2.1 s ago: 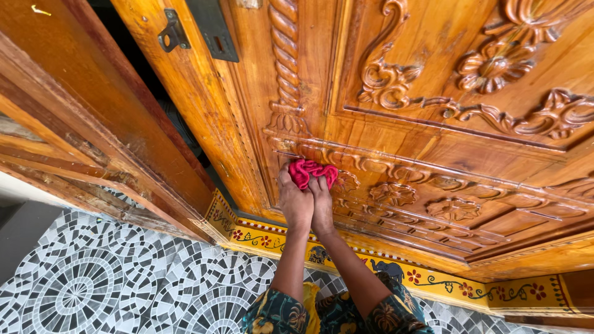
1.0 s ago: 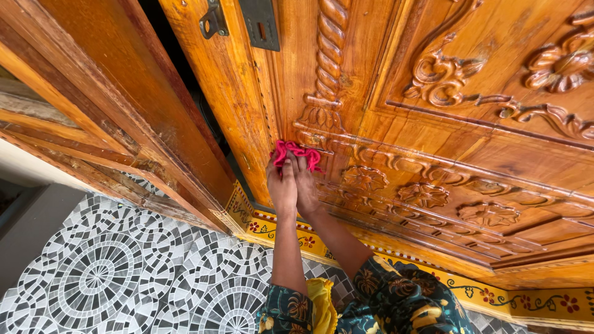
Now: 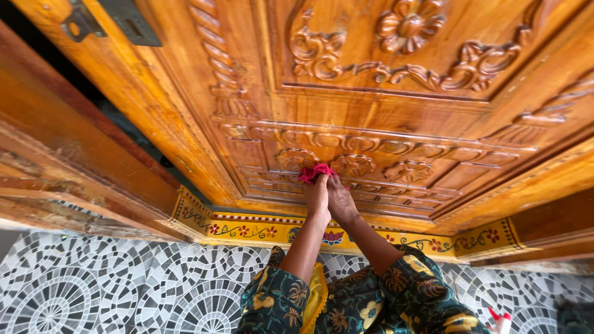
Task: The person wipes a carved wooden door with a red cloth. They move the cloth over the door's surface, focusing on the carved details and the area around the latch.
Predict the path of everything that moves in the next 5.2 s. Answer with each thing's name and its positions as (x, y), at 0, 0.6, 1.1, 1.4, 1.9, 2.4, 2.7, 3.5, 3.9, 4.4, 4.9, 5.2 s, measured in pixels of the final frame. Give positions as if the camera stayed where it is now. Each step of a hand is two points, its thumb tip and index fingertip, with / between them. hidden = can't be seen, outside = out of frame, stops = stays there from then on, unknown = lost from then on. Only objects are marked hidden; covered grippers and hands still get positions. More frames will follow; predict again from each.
red cloth: (316, 173) (392, 166) (379, 172) (387, 176) (446, 172) (452, 172) (427, 181) (483, 188) (516, 174) (498, 186) (522, 168) (512, 156)
left hand: (326, 172)/(321, 168) (377, 173)/(386, 167) (373, 177)/(363, 174) (384, 187)/(380, 171) (451, 192)/(443, 167) (447, 185)/(443, 171) (432, 185)/(426, 181) (494, 203)/(479, 182) (517, 201)/(506, 173) (507, 206)/(498, 184) (523, 197)/(506, 177) (516, 198)/(500, 163)
right hand: (323, 194)/(323, 177) (399, 181)/(401, 162) (387, 188)/(382, 171) (393, 189)/(390, 175) (448, 184)/(455, 173) (445, 180)/(466, 165) (420, 188)/(431, 181) (472, 188)/(472, 189) (503, 178)/(510, 178) (486, 188)/(490, 187) (511, 167)/(528, 161) (494, 162)/(519, 150)

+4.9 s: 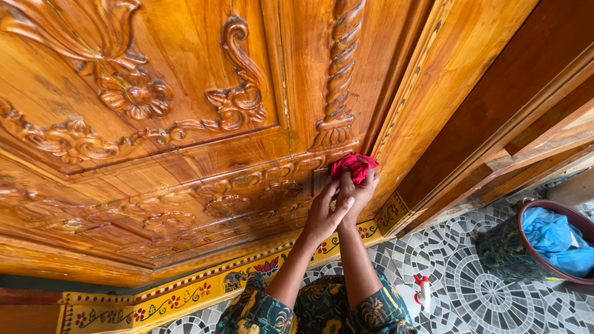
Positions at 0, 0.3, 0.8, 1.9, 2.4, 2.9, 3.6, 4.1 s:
red cloth: (354, 167) (334, 163) (302, 170) (257, 189) (241, 191) (214, 200) (185, 201) (155, 214)
left hand: (353, 199)/(347, 178) (342, 204)/(328, 172) (318, 212)/(305, 181) (277, 228)/(261, 198) (260, 229)/(246, 202) (234, 226)/(201, 202) (204, 236)/(179, 204) (148, 222)/(157, 213)
right hand: (348, 167)/(359, 157) (328, 170)/(339, 154) (300, 181)/(311, 160) (254, 191)/(269, 176) (239, 196)/(253, 181) (216, 202)/(224, 187) (187, 204)/(194, 192) (168, 230)/(160, 200)

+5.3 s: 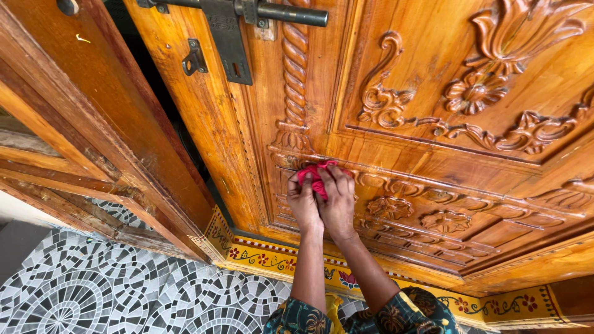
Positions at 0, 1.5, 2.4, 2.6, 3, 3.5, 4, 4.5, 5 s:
red cloth: (317, 175) (314, 154) (410, 168) (427, 169) (475, 178) (514, 188) (541, 193) (551, 195) outside
left hand: (309, 177)/(307, 174) (323, 177)/(316, 155) (402, 190)/(401, 174) (434, 203)/(426, 174) (478, 216)/(470, 187) (525, 229)/(504, 190) (543, 219)/(517, 187) (534, 220)/(520, 197) (588, 244)/(557, 204)
right hand: (318, 190)/(324, 169) (327, 167)/(321, 146) (405, 184)/(417, 167) (424, 189)/(436, 170) (461, 194)/(485, 179) (495, 205)/(521, 189) (523, 206)/(550, 192) (529, 204)/(566, 191) (587, 221)/outside

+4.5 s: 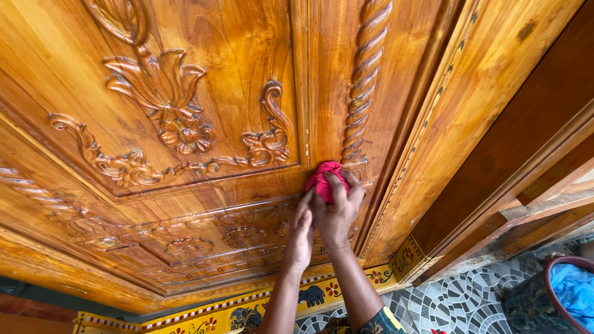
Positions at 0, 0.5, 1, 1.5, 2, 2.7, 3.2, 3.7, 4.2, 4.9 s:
red cloth: (327, 179) (375, 177) (375, 189) (372, 207) (371, 217) (371, 221) (370, 230) (350, 236) (332, 241) (317, 238)
left hand: (306, 213)/(313, 188) (337, 221)/(331, 186) (355, 231)/(344, 194) (378, 249)/(363, 214) (379, 254)/(361, 223) (377, 259)/(360, 224) (376, 265)/(361, 231) (370, 266)/(347, 234) (344, 269)/(329, 253) (318, 255)/(312, 250)
right hand: (319, 192)/(331, 173) (368, 186)/(383, 171) (367, 201)/(380, 183) (371, 210)/(379, 199) (368, 220)/(378, 211) (365, 223)/(377, 215) (369, 233)/(379, 229) (358, 235)/(357, 234) (335, 238)/(336, 236) (322, 237)/(326, 234)

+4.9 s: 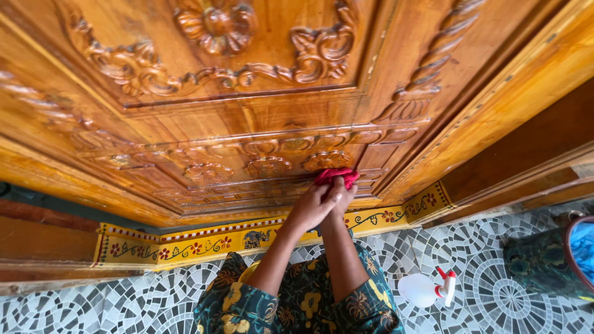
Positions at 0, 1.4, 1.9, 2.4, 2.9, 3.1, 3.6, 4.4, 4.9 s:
red cloth: (337, 177) (278, 182) (255, 191) (245, 190) (237, 190) (220, 193) (154, 185) (149, 182) (152, 191)
left hand: (341, 195)/(332, 189) (270, 197)/(257, 186) (250, 184)/(252, 186) (236, 185)/(234, 186) (228, 187)/(229, 185) (208, 188)/(208, 187) (142, 187)/(134, 183) (134, 192)/(125, 179) (139, 200)/(133, 191)
right hand: (342, 177)/(345, 174) (281, 180)/(291, 176) (258, 188)/(262, 181) (247, 189)/(251, 182) (238, 189)/(243, 184) (220, 193)/(224, 186) (162, 194)/(164, 184) (153, 199)/(153, 176) (145, 211)/(143, 186)

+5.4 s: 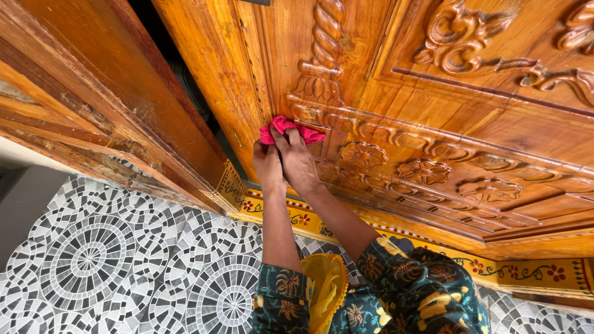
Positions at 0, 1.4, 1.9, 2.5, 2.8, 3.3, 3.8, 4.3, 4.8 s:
red cloth: (289, 131) (390, 163) (391, 176) (435, 168) (469, 174) (482, 192) (446, 198) (520, 220) outside
left hand: (273, 143)/(273, 136) (374, 161)/(358, 149) (387, 180)/(381, 175) (432, 178)/(432, 167) (471, 193)/(476, 174) (481, 204)/(483, 191) (453, 212)/(446, 202) (518, 226)/(513, 219) outside
right hand: (284, 151)/(273, 128) (410, 183)/(416, 169) (394, 195)/(400, 178) (428, 192)/(439, 174) (466, 194)/(484, 180) (478, 207)/(489, 199) (449, 211)/(451, 208) (515, 222)/(528, 224) outside

